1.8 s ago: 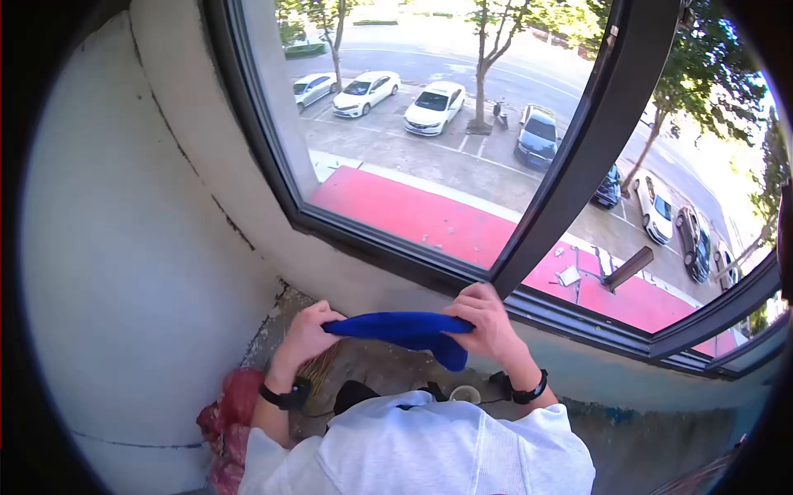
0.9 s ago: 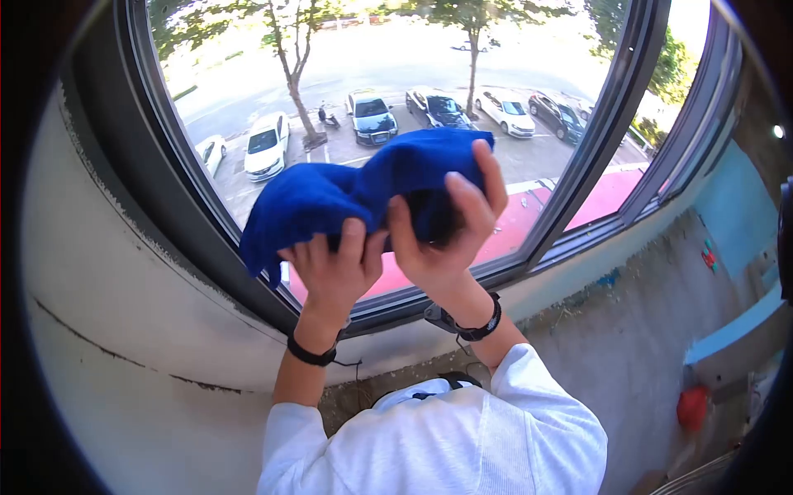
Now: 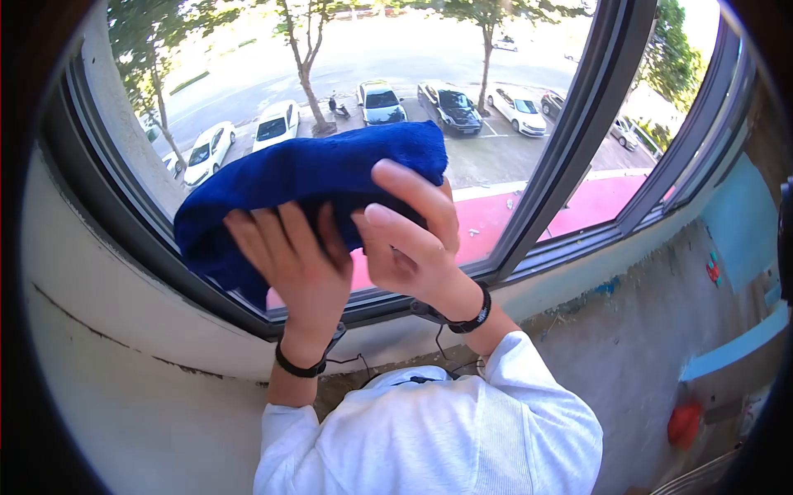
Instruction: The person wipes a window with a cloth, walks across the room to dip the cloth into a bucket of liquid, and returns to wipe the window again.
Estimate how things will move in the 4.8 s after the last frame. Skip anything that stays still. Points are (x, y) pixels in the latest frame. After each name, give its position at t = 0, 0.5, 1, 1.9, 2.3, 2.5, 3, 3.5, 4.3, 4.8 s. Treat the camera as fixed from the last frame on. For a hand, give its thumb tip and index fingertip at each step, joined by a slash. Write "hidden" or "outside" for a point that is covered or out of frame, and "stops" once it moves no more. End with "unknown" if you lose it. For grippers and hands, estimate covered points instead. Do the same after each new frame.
blue cloth: (312, 186) (500, 171) (275, 214) (376, 195) (468, 164) (497, 166) (484, 173) (311, 216) (267, 247) (361, 190)
left hand: (327, 213)/(286, 189) (522, 203)/(533, 171) (272, 239)/(251, 214) (403, 224)/(354, 187) (480, 178)/(458, 136) (520, 179)/(496, 131) (496, 165)/(471, 130) (328, 199)/(271, 180) (342, 237)/(300, 217) (399, 206)/(378, 176)
right hand: (361, 219)/(364, 211) (553, 190)/(566, 177) (281, 240)/(282, 210) (341, 289)/(372, 218) (615, 362)/(664, 398) (631, 366)/(681, 383) unknown

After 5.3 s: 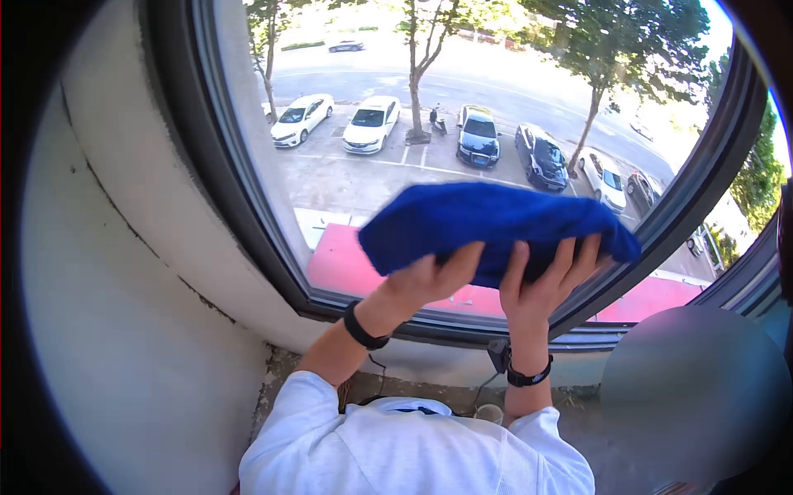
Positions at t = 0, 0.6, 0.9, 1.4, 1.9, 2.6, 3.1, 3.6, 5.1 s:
blue cloth: (493, 225) (455, 279) (445, 292) (428, 316) (426, 319) (428, 312) (462, 186) (398, 292) (410, 184)
left hand: (455, 239)/(464, 228) (433, 283)/(421, 270) (426, 298)/(419, 291) (413, 320)/(407, 314) (412, 321)/(408, 313) (429, 331)/(416, 298) (478, 204)/(436, 133) (397, 300)/(366, 278) (423, 206)/(387, 161)
right hand: (525, 245)/(568, 224) (456, 290)/(489, 267) (453, 301)/(477, 295) (440, 328)/(461, 324) (437, 330)/(458, 330) (437, 325)/(461, 318) (498, 206)/(551, 176) (409, 304)/(428, 303) (433, 227)/(453, 194)

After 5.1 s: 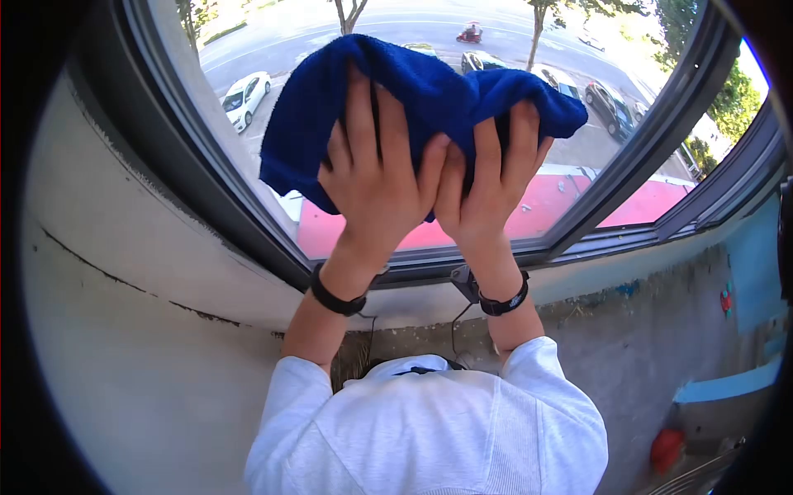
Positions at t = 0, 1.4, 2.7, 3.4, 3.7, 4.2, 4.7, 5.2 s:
blue cloth: (419, 111) (511, 241) (586, 96) (327, 105) (264, 169) (627, 153) (454, 195) (340, 261)
left hand: (440, 133)/(390, 89) (519, 250)/(520, 232) (595, 123)/(591, 67) (294, 125)/(212, 107) (268, 157)/(197, 142) (625, 193)/(638, 162) (439, 211)/(418, 189) (358, 271)/(354, 257)
right hand: (452, 155)/(469, 115) (514, 252)/(521, 235) (610, 128)/(640, 110) (287, 155)/(322, 81) (230, 241)/(235, 175) (636, 183)/(668, 170) (435, 221)/(462, 186) (328, 283)/(335, 268)

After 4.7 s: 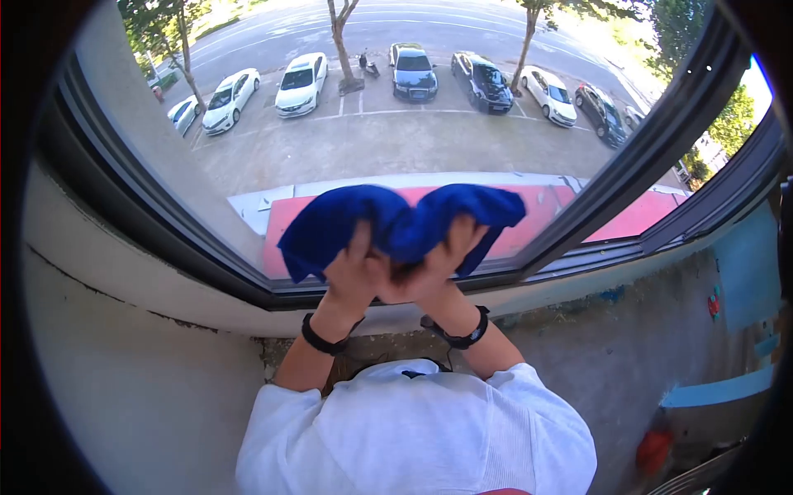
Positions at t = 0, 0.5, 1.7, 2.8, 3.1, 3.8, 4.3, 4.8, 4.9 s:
blue cloth: (399, 225) (295, 285) (572, 471) (678, 344) (689, 339) (705, 263) (715, 242) (732, 217) (733, 216)
left hand: (387, 240)/(365, 216) (314, 294)/(308, 281) (571, 473)/(577, 462) (678, 341)/(677, 336) (686, 336)/(687, 331) (707, 262)/(714, 258) (716, 235)/(716, 236) (729, 225)/(729, 224) (732, 222)/(733, 218)
right hand: (373, 258)/(401, 221) (284, 306)/(287, 293) (577, 468)/(587, 463) (675, 352)/(681, 352) (690, 343)/(695, 346) (700, 276)/(702, 270) (713, 248)/(716, 242) (731, 226)/(736, 221) (731, 224)/(736, 219)

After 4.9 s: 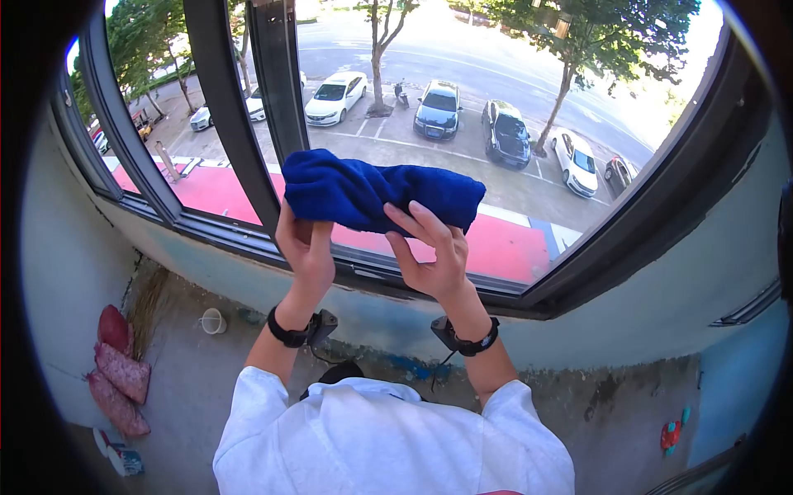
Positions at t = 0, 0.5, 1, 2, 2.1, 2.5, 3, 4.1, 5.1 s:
blue cloth: (382, 196) (329, 164) (284, 151) (293, 145) (302, 155) (313, 176) (311, 196) (543, 228) (357, 253)
left hand: (328, 209)/(313, 186) (301, 197)/(249, 167) (254, 181)/(207, 176) (298, 160)/(298, 136) (306, 162)/(307, 139) (318, 198)/(338, 189) (318, 209)/(335, 192) (557, 251)/(577, 245) (338, 262)/(353, 254)
right hand: (393, 235)/(409, 212) (362, 188)/(354, 156) (310, 148)/(319, 145) (298, 179)/(290, 138) (283, 213)/(278, 180) (334, 180)/(342, 161) (309, 199)/(303, 197) (528, 237)/(579, 241) (360, 265)/(370, 249)

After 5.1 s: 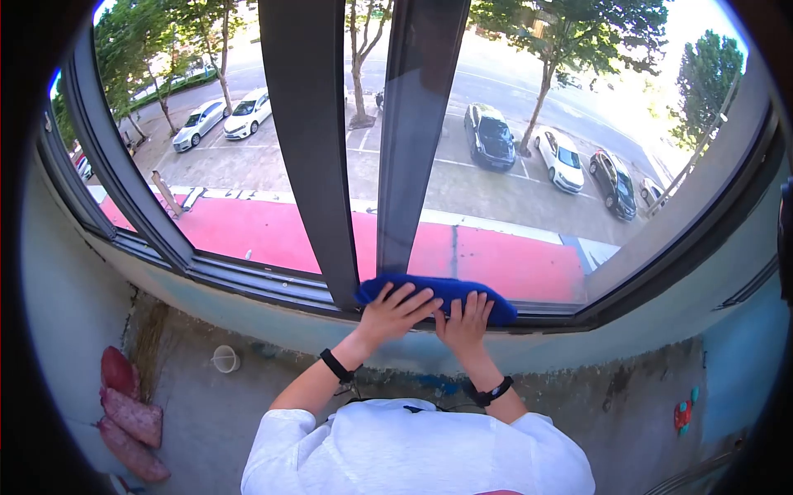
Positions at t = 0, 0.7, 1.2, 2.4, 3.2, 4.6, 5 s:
blue cloth: (436, 298) (489, 201) (504, 254) (670, 207) (638, 166) (435, 294) (540, 110)
left hand: (413, 309)/(435, 301) (467, 214)/(506, 193) (482, 266)/(512, 251) (670, 225)/(694, 209) (613, 178)/(663, 164) (414, 307)/(433, 294) (538, 144)/(573, 77)
right hand: (437, 310)/(456, 295) (494, 226)/(522, 193) (508, 276)/(530, 248) (675, 227)/(693, 205) (631, 193)/(668, 158) (440, 315)/(451, 295) (560, 156)/(598, 96)

